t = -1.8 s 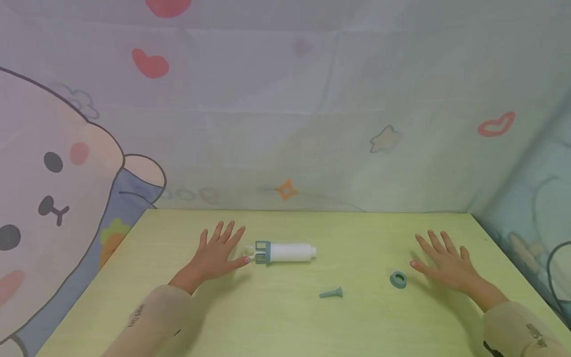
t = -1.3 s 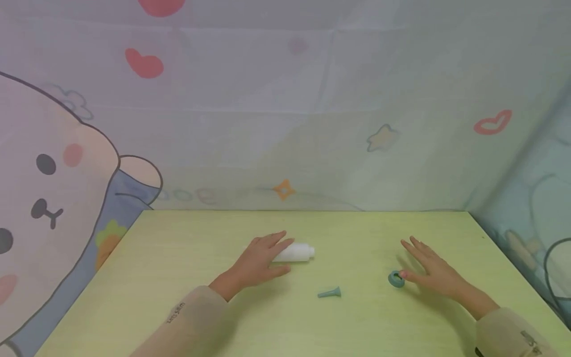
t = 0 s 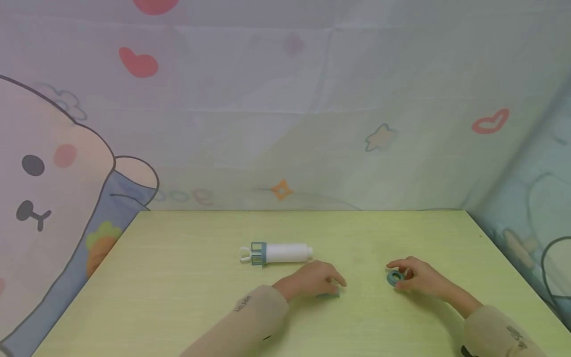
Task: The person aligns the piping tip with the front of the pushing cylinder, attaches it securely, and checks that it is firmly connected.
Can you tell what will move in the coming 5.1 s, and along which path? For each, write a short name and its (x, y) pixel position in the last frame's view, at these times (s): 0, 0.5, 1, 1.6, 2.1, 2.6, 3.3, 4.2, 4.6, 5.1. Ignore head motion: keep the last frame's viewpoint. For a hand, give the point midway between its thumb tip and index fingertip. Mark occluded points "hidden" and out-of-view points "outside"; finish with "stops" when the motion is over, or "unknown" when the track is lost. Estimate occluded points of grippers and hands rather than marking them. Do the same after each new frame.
long narrow teal piping tip: (328, 295) (328, 298) (327, 294) (320, 278) (325, 264) (328, 259) (333, 267) (343, 275) (346, 277) (348, 277)
teal coupler ring: (394, 278) (395, 278) (390, 274) (374, 269) (354, 270) (339, 271) (334, 267) (332, 273) (335, 274) (338, 275)
left hand: (336, 282) (333, 283) (328, 276) (315, 260) (316, 254) (318, 252) (323, 263) (326, 273) (320, 270) (303, 251)
right hand: (381, 269) (381, 272) (379, 265) (364, 264) (349, 264) (335, 266) (330, 263) (327, 269) (331, 270) (333, 271)

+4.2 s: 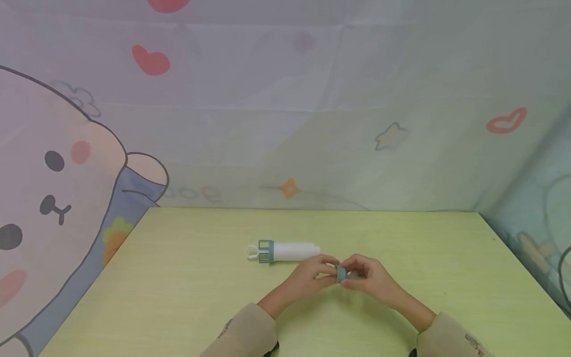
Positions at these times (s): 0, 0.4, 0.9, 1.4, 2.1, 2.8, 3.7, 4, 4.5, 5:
white piping cylinder with teal collar and plunger: (285, 252) (285, 252) (285, 252) (286, 251) (287, 255) (295, 271) (301, 278) stops
teal coupler ring: (341, 274) (344, 274) (346, 276) (349, 277) (353, 274) (347, 273) (340, 278) stops
left hand: (334, 273) (328, 270) (311, 250) (303, 250) (303, 253) (312, 267) (319, 275) stops
right hand: (335, 269) (339, 270) (341, 271) (344, 270) (347, 269) (341, 268) (334, 273) stops

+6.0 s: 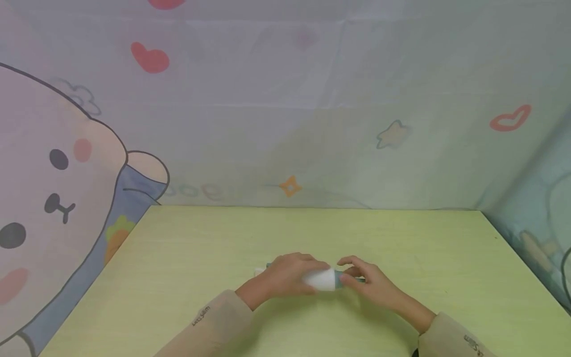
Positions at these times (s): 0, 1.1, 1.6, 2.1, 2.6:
white piping cylinder with teal collar and plunger: (300, 278) (298, 276) (299, 281) (306, 262) (311, 260)
long narrow teal piping tip: (354, 280) (351, 277) (351, 284) (353, 265) (355, 262)
teal coupler ring: (339, 279) (339, 277) (340, 283) (343, 264) (347, 261)
left hand: (318, 274) (317, 273) (318, 277) (323, 262) (327, 259)
right hand: (334, 265) (333, 274) (334, 279) (335, 261) (338, 258)

